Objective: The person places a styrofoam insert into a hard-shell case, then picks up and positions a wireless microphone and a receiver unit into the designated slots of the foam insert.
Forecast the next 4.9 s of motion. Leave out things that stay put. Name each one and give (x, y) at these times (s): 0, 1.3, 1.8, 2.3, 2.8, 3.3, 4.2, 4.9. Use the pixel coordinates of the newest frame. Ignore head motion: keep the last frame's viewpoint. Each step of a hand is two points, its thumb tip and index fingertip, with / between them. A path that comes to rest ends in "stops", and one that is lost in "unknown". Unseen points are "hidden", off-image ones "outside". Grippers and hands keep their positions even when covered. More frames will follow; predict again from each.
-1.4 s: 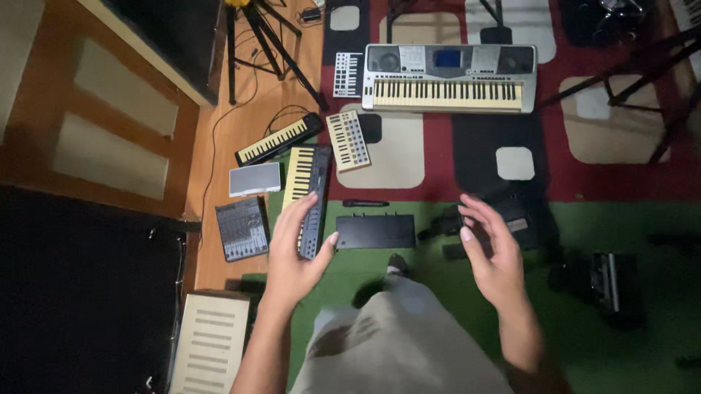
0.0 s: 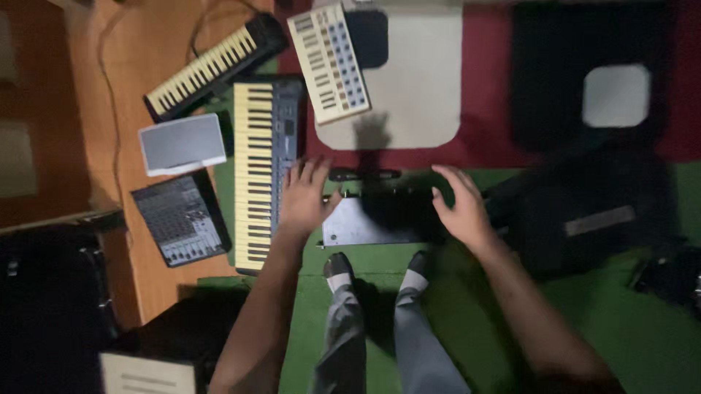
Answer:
black wireless microphone: (365, 174) (379, 149) (386, 165) (387, 161) (395, 162) (396, 166) (394, 210) (422, 323)
black rectangular receiver unit: (380, 220) (380, 220) (380, 220) (380, 220) (394, 168) (395, 171) (393, 213) (419, 332)
left hand: (336, 196)/(326, 161) (341, 154)/(344, 135) (347, 175)/(350, 157) (360, 182)/(356, 151) (357, 150)/(318, 147) (363, 164)/(326, 156) (349, 208)/(285, 174) (353, 353)/(221, 280)
right hand: (435, 193)/(437, 170) (414, 151)/(411, 141) (427, 168)/(423, 162) (421, 173)/(422, 149) (435, 150)/(474, 142) (433, 161)/(464, 144) (445, 207)/(486, 189) (514, 304)/(576, 277)

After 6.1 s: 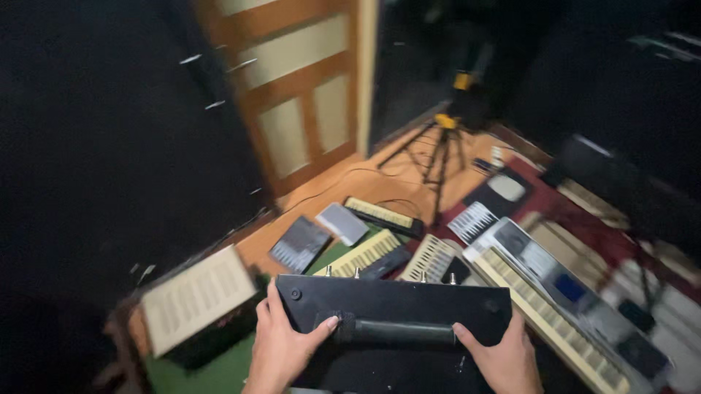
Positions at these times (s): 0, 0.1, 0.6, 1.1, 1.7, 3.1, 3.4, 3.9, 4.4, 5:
black wireless microphone: (392, 332) (358, 338) outside outside outside hidden hidden outside outside outside
black rectangular receiver unit: (392, 337) (360, 343) outside outside outside hidden hidden hidden outside outside
left hand: (336, 321)/(269, 276) (303, 338)/(226, 301) outside outside unknown
right hand: (459, 328)/(517, 296) (429, 324)/(479, 283) (256, 362)/(278, 305) outside outside unknown

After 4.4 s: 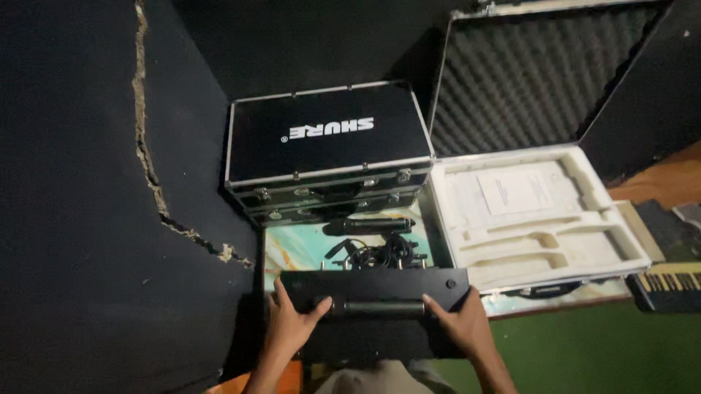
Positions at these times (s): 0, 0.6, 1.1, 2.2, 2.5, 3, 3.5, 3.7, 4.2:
black wireless microphone: (372, 308) (380, 299) (379, 293) (380, 292) (380, 286) (385, 279) (385, 278) (386, 279) (391, 274)
black rectangular receiver unit: (373, 314) (383, 306) (382, 300) (382, 303) (385, 293) stops
left hand: (328, 300)/(273, 278) (342, 299)/(295, 286) (344, 291)/(299, 279) (347, 286)/(300, 279) (367, 297)/(354, 267) (369, 291)/(367, 272) (370, 291)/(369, 271) (370, 291)/(364, 269) (336, 272)/(344, 270)
right hand: (427, 297)/(459, 287) (427, 289)/(448, 283) (422, 283)/(450, 284) (418, 278)/(453, 260) (413, 291)/(416, 265) (418, 289)/(413, 267) (421, 287)/(413, 265) (421, 287)/(414, 266) (438, 260)/(431, 269)

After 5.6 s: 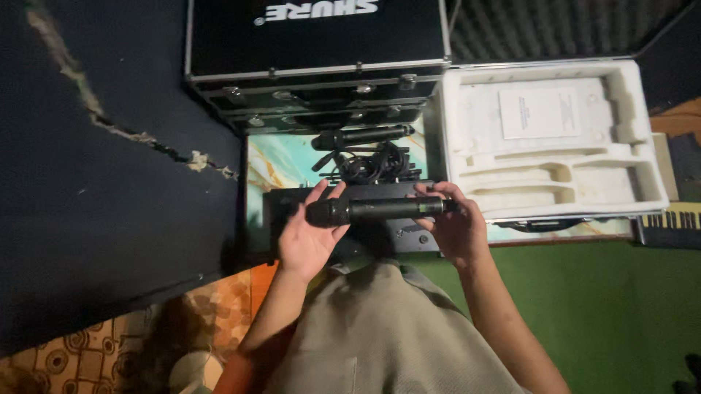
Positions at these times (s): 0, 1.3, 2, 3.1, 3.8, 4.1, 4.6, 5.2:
black wireless microphone: (380, 209) (463, 249) (549, 232) (543, 235) (525, 205) (523, 200) stops
left hand: (297, 203)/(324, 182) (428, 209)/(442, 207) (537, 220)/(540, 205) (533, 234)/(526, 218) (518, 208)/(507, 188) (515, 205)/(506, 187) (516, 204)/(506, 188) (527, 215)/(525, 179)
right hand: (463, 194)/(439, 187) (555, 281)/(546, 273) (665, 229)/(657, 225) (639, 218)/(630, 214) (597, 207)/(597, 186) (591, 203)/(589, 186) (584, 202)/(578, 193) (563, 222)/(564, 180)

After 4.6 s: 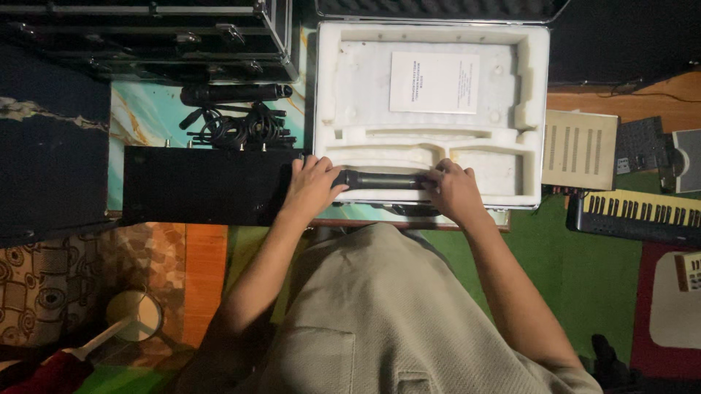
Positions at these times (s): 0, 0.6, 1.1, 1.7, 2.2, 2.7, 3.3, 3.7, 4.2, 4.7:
left hand: (347, 189)/(341, 169) (361, 201)/(360, 160) (362, 203)/(360, 160) (357, 222)/(333, 153) (317, 217)/(280, 150) (130, 370)/(45, 339) outside outside outside outside
right hand: (426, 188)/(425, 177) (395, 211)/(403, 163) (397, 212)/(404, 161) (445, 199)/(472, 146) (443, 205)/(460, 150) (303, 251)/(279, 200) (71, 351)/(33, 315) (6, 319)/outside (71, 228)/(61, 183) (163, 226)/(177, 192)

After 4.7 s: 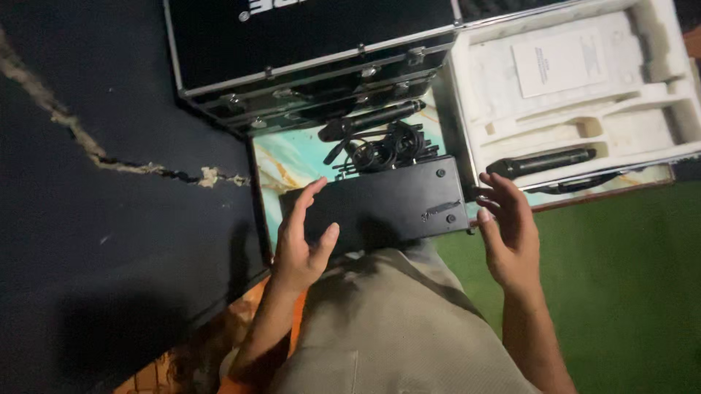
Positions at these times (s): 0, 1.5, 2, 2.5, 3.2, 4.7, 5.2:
black rectangular receiver unit: (375, 210) (378, 201) (380, 192) (387, 173) (440, 169) outside outside
left hand: (335, 226)/(319, 182) (318, 201)/(289, 192) (307, 197)/(280, 186) (252, 199)/(213, 174) (310, 167)/(275, 139) outside (679, 188)/(669, 143)
right hand: (482, 214)/(494, 179) (445, 191)/(472, 173) (459, 184)/(476, 162) (526, 158)/(551, 113) (601, 175)/(629, 136) outside outside

